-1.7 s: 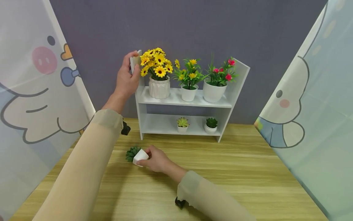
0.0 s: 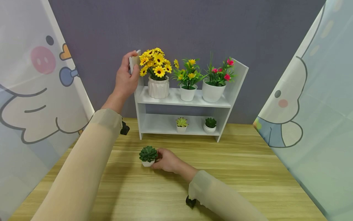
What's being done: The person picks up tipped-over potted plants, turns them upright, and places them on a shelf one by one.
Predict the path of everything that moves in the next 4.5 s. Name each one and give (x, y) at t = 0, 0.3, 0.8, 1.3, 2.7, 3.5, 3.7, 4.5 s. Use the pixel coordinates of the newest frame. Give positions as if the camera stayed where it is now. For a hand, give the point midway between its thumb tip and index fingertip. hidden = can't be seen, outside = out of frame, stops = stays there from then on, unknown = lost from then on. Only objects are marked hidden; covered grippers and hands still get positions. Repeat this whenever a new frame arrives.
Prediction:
dark green succulent in square white pot: (148, 157) (148, 156) (148, 156) (149, 141) (157, 124) stops
right hand: (149, 166) (148, 163) (148, 162) (151, 144) (159, 126) (158, 125) (158, 127) (166, 139)

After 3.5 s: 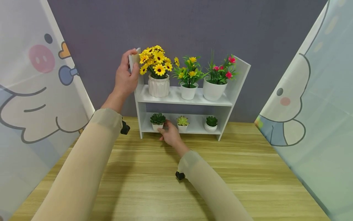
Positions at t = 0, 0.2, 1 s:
right hand: (159, 124) (158, 126) (166, 138)

